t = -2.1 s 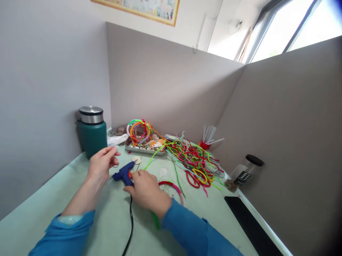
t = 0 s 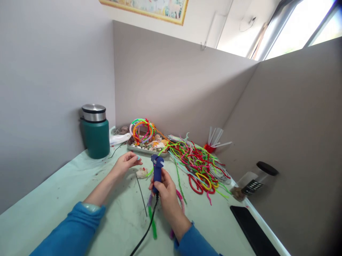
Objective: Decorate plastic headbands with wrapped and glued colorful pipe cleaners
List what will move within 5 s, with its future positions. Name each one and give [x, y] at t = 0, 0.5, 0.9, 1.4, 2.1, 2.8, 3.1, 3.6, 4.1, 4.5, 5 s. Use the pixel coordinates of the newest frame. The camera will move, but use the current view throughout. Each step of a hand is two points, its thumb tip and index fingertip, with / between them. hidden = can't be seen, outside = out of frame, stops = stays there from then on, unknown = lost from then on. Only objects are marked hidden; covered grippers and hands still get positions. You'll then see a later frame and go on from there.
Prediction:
blue hot glue gun: [157, 169] [158, 170] [158, 170] [160, 172] [158, 174] [159, 175] [158, 175] [158, 175] [132, 176] [131, 175] [129, 173]
headband wrapped in green, red and purple: [180, 195] [180, 195] [180, 195] [180, 195] [180, 195] [180, 195] [180, 195] [180, 195] [180, 195] [180, 195] [166, 185]
small light-blue pipe cleaner coil: [139, 159] [138, 164] [139, 163] [140, 162] [140, 162] [141, 162] [141, 163] [141, 163] [123, 147] [146, 152] [161, 177]
thin black stick: [142, 196] [143, 185] [135, 181] [135, 185] [135, 185] [135, 185] [135, 185] [135, 185] hidden hidden hidden
cream-colored shell piece: [142, 173] [139, 171] [137, 166] hidden hidden hidden hidden hidden hidden hidden [142, 161]
left hand: [141, 156]/[139, 159] [143, 162]/[139, 164] [136, 165]/[135, 167] [141, 163]/[140, 163] [142, 161]/[139, 165] [142, 162]/[140, 165] [142, 162]/[140, 164] [142, 161]/[139, 164] [125, 149]/[123, 150] [147, 154]/[145, 155] [159, 175]/[159, 178]
right hand: [156, 182]/[157, 167] [156, 182]/[157, 168] [157, 183]/[157, 169] [155, 178]/[152, 178] [153, 180]/[150, 188] [153, 181]/[152, 192] [153, 181]/[152, 191] [153, 181]/[152, 192] [133, 185]/[138, 180] [135, 182]/[139, 174] [175, 189]/[176, 189]

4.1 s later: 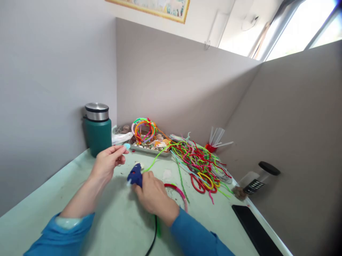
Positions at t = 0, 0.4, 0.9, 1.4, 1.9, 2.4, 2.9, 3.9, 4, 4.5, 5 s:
headband wrapped in green, red and purple: [170, 186] [170, 186] [169, 184] [169, 182] [169, 182] [171, 177] [170, 177] [167, 173] [166, 173] [165, 174] [165, 186]
small light-blue pipe cleaner coil: [127, 146] [151, 152] [164, 176] hidden hidden hidden hidden hidden hidden hidden hidden
left hand: [129, 148]/[127, 150] [152, 154]/[150, 154] [163, 175]/[162, 177] [162, 177]/[162, 180] [164, 178]/[164, 181] [168, 177]/[170, 175] [168, 177]/[168, 176] [164, 173]/[165, 166] [164, 173]/[166, 169] [162, 174]/[162, 170] [162, 184]/[161, 187]
right hand: [137, 185]/[142, 179] [139, 181]/[142, 173] [178, 188]/[179, 188] [177, 186]/[178, 187] [178, 185]/[179, 187] [180, 182]/[180, 185] [182, 181]/[179, 183] [181, 182]/[178, 181] [181, 182]/[177, 181] [179, 181]/[176, 181] [183, 180]/[184, 181]

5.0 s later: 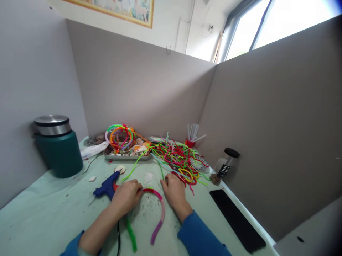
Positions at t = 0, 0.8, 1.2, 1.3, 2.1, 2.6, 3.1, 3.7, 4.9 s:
lime-green pipe cleaner: [140, 157] [140, 157] [140, 157] [140, 157] [152, 138] [168, 161] [164, 153] [161, 146] [164, 159]
long light-blue pipe cleaner: [168, 169] [169, 168] [168, 153] stops
left hand: [142, 189]/[141, 193] [141, 184]/[141, 184] [141, 183]/[141, 186] [139, 180]/[139, 185] [122, 164]/[124, 168] [154, 185]/[151, 191] [154, 188]/[151, 194] [150, 183]/[144, 193] [151, 182]/[152, 191]
right hand: [164, 180]/[166, 181] [181, 174]/[183, 180] [171, 169]/[172, 171] [168, 177]/[168, 179] [146, 146]/[146, 151] [159, 168]/[157, 172] [155, 177]/[156, 183] [153, 177]/[154, 183] [177, 139]/[176, 140]

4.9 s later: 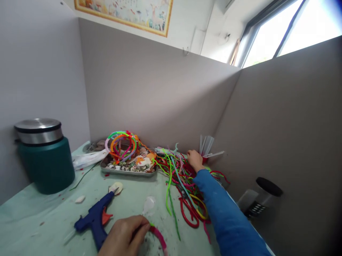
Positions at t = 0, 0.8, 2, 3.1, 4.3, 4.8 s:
green pipe cleaner: [173, 211] [173, 211] [173, 211] [196, 211] [141, 204] [153, 195]
left hand: [150, 223]/[151, 235] [148, 226]/[148, 242] [131, 203]/[132, 209] [144, 213]/[141, 219] [146, 212]/[146, 217] [142, 209]/[141, 204]
right hand: [187, 153]/[186, 155] [178, 153]/[176, 150] [175, 183]/[177, 185] [196, 192]/[197, 195] [150, 226]/[150, 225] [164, 213]/[160, 214]

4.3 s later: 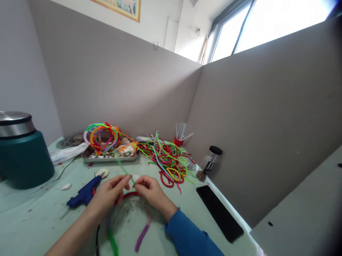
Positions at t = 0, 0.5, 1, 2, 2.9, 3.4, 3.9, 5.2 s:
green pipe cleaner: [127, 174] [137, 169] [161, 183] stops
green pipe cleaner: hidden hidden hidden [171, 136] [180, 122] [166, 144] hidden [124, 201]
left hand: [131, 177]/[132, 183] [128, 176]/[127, 177] [128, 178]/[129, 179] [128, 175]/[128, 180] [125, 178]/[127, 180] [129, 180]/[130, 183] [132, 182]/[133, 186] [133, 182]/[133, 192]
right hand: [136, 187]/[136, 187] [146, 180]/[144, 181] [168, 165]/[169, 166] [178, 141]/[180, 139] [201, 119]/[198, 118] [180, 153]/[177, 155] [174, 157]/[173, 157] [140, 182]/[135, 181]

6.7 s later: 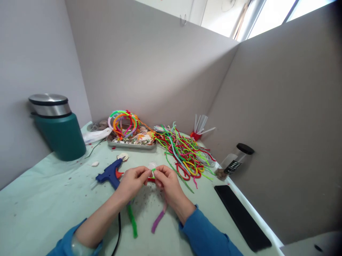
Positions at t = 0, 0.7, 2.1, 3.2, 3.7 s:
left hand: [152, 171]/[148, 182] [152, 171]/[150, 180] [152, 172]/[152, 179] [148, 171]/[150, 173] [154, 176]/[156, 185]
right hand: [155, 171]/[156, 174] [155, 172]/[152, 171] [160, 165]/[157, 164] [158, 171]/[157, 174] [159, 169]/[159, 174]

